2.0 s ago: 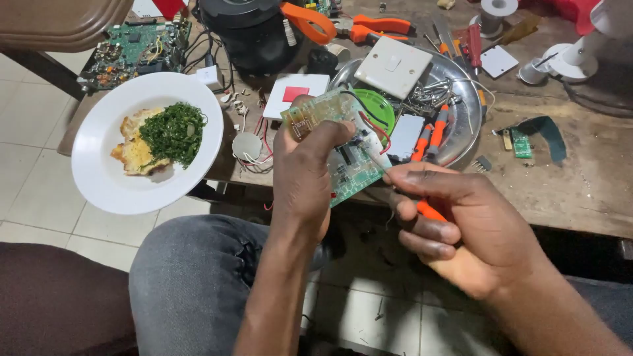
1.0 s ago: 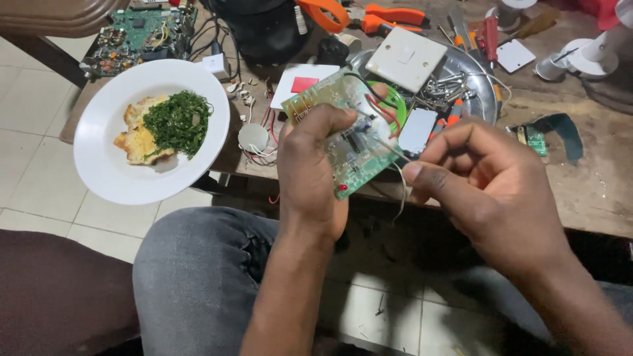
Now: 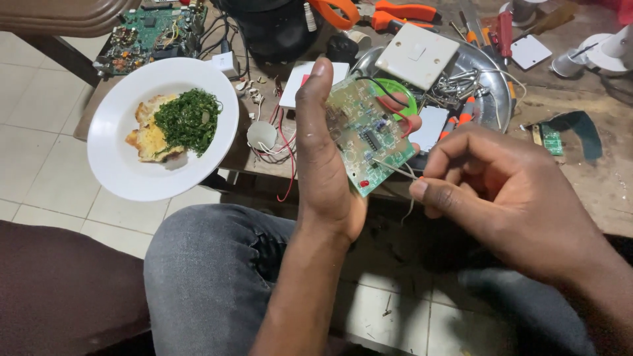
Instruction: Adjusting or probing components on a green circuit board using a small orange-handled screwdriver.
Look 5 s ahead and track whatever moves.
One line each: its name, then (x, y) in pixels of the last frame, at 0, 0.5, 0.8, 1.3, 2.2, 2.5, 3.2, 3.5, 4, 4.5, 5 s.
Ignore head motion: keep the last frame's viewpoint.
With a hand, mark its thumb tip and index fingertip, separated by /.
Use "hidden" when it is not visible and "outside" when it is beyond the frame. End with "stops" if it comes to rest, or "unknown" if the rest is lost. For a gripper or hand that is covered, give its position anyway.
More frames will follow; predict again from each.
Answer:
green circuit board with red LED and wires: (365, 133) (365, 133) (381, 136) (381, 133) (357, 126) (354, 129) (357, 135) (391, 138) (354, 127) (362, 140) (386, 136)
small orange and grey screwdriver: (416, 178) (426, 196) (424, 184) (423, 186) (402, 187) (420, 201) (411, 204) (427, 208) (399, 207) (420, 205) (427, 208)
left hand: (322, 66)/(380, 83) (306, 63)/(388, 83) (325, 63)/(407, 75) (318, 63)/(406, 83) (279, 78)/(379, 83) (288, 91)/(372, 85) (304, 87)/(371, 106) (373, 82)/(394, 98) (285, 86)/(360, 63) (301, 90)/(376, 78) (345, 81)/(410, 78)
right hand: (414, 191)/(430, 187) (403, 186)/(420, 188) (429, 190)/(439, 190) (423, 191)/(440, 194) (400, 190)/(414, 196) (390, 196)/(409, 192) (388, 194)/(405, 190) (409, 208)/(422, 202) (382, 187)/(394, 200) (393, 196)/(404, 191) (391, 191)/(411, 198)

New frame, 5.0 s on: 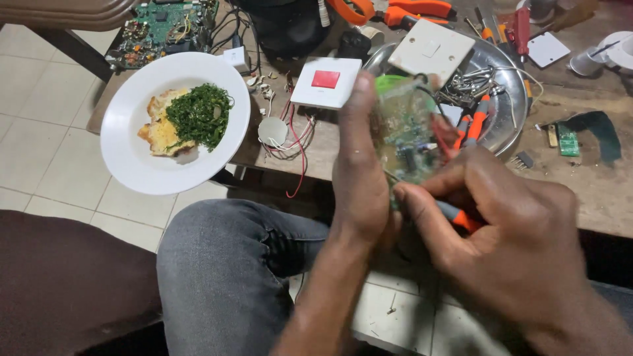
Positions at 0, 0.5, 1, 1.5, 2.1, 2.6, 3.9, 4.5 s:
green circuit board with red LED and wires: (405, 136) (371, 130) (369, 140) (382, 133) (378, 125) (370, 132) (363, 140) (386, 135)
small orange and grey screwdriver: (445, 210) (451, 199) (424, 211) (441, 211) (441, 208) (430, 209) (415, 187) (444, 207)
left hand: (366, 79)/(432, 78) (281, 79)/(387, 67) (302, 97)/(376, 85) (317, 82)/(410, 64) (309, 77)/(404, 55) (304, 93)/(379, 72) (306, 104)/(365, 88) (336, 75)/(420, 79)
right hand: (408, 192)/(429, 199) (415, 195)/(441, 200) (399, 193)/(409, 200) (406, 199)/(419, 207) (413, 203)/(430, 205) (401, 196)/(413, 203) (401, 186)/(413, 202) (414, 197)/(424, 204)

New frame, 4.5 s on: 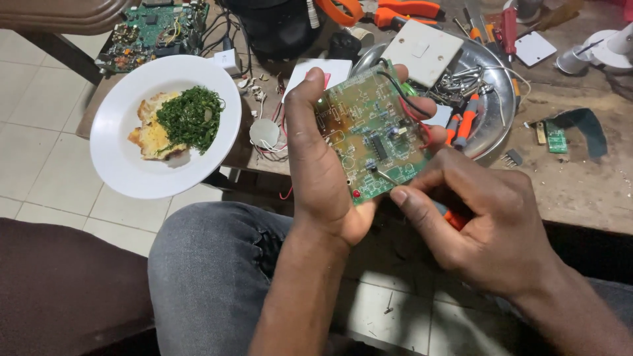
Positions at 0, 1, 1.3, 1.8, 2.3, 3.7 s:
green circuit board with red LED and wires: (371, 133) (381, 135) (385, 140) (382, 139) (367, 126) (367, 134)
small orange and grey screwdriver: (431, 204) (438, 199) (436, 203) (438, 200) (419, 222) (441, 193)
left hand: (319, 74)/(403, 78) (328, 67)/(418, 77) (335, 70)/(419, 85) (332, 71)/(415, 88) (304, 87)/(385, 66) (298, 71)/(387, 70)
right hand: (402, 195)/(412, 201) (412, 191)/(421, 199) (411, 195)/(422, 210) (411, 194)/(420, 202) (395, 187)/(395, 214) (413, 177)/(415, 181)

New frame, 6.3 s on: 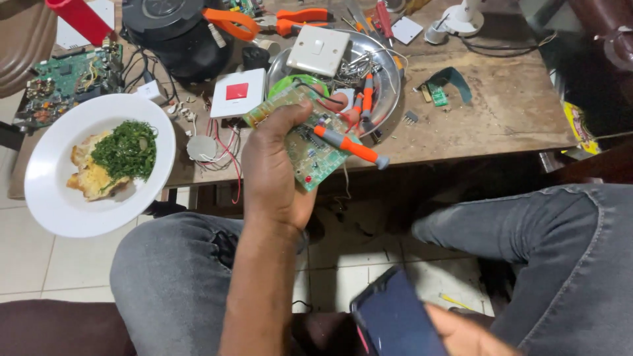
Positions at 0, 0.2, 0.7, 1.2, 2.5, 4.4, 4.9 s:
small orange and grey screwdriver: (336, 139) (334, 143) (326, 138) (325, 136) (329, 131) (329, 129) (321, 130)
black smartphone: hidden (410, 304) (401, 303) (405, 310) (401, 318) hidden hidden
left hand: (308, 106)/(329, 98) (309, 110)/(325, 106) (280, 101)/(302, 90) (279, 100)/(291, 90) (304, 108)/(299, 97) (309, 105)/(303, 90) (299, 107)/(298, 93)

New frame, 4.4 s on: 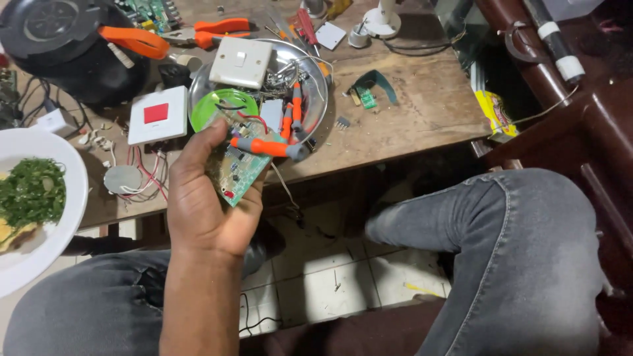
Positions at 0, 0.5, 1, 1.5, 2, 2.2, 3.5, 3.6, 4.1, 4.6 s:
green circuit board with red LED and wires: (240, 156) (229, 161) (244, 160) (201, 158) (178, 154) (192, 151) (176, 162) (177, 163) (179, 163) (185, 165)
small orange and grey screwdriver: (253, 145) (246, 147) (257, 150) (235, 150) (267, 164) (270, 166) (242, 184) (250, 189) (255, 196) (245, 189)
left hand: (226, 124)/(221, 109) (216, 127)/(217, 111) (223, 130)/(224, 111) (182, 125)/(185, 115) (72, 118)/(181, 115) (93, 126)/(185, 105) (107, 148)/(164, 121) (105, 146)/(168, 127) (114, 148)/(179, 130) (117, 142)/(178, 126)

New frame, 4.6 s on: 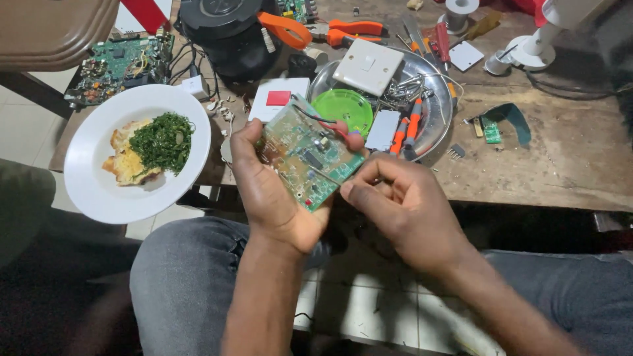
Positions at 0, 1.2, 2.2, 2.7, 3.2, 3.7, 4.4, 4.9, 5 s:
small orange and grey screwdriver: (356, 194) (378, 189) (364, 203) (369, 196) (368, 196) (371, 196) (358, 202) (365, 202) (369, 196)
left hand: (259, 121)/(314, 118) (255, 112)/(299, 107) (258, 126)/(314, 126) (243, 124)/(304, 116) (241, 122)/(286, 111) (244, 123)/(296, 116) (256, 133)/(310, 122) (266, 127)/(324, 126) (266, 123)/(326, 119)
right hand: (344, 187)/(361, 204) (361, 183)/(370, 191) (344, 194)/(355, 215) (350, 190)/(360, 199) (347, 190)/(357, 200) (349, 187)/(355, 197) (345, 198)/(355, 200) (347, 198)/(355, 197) (352, 192)/(356, 196)

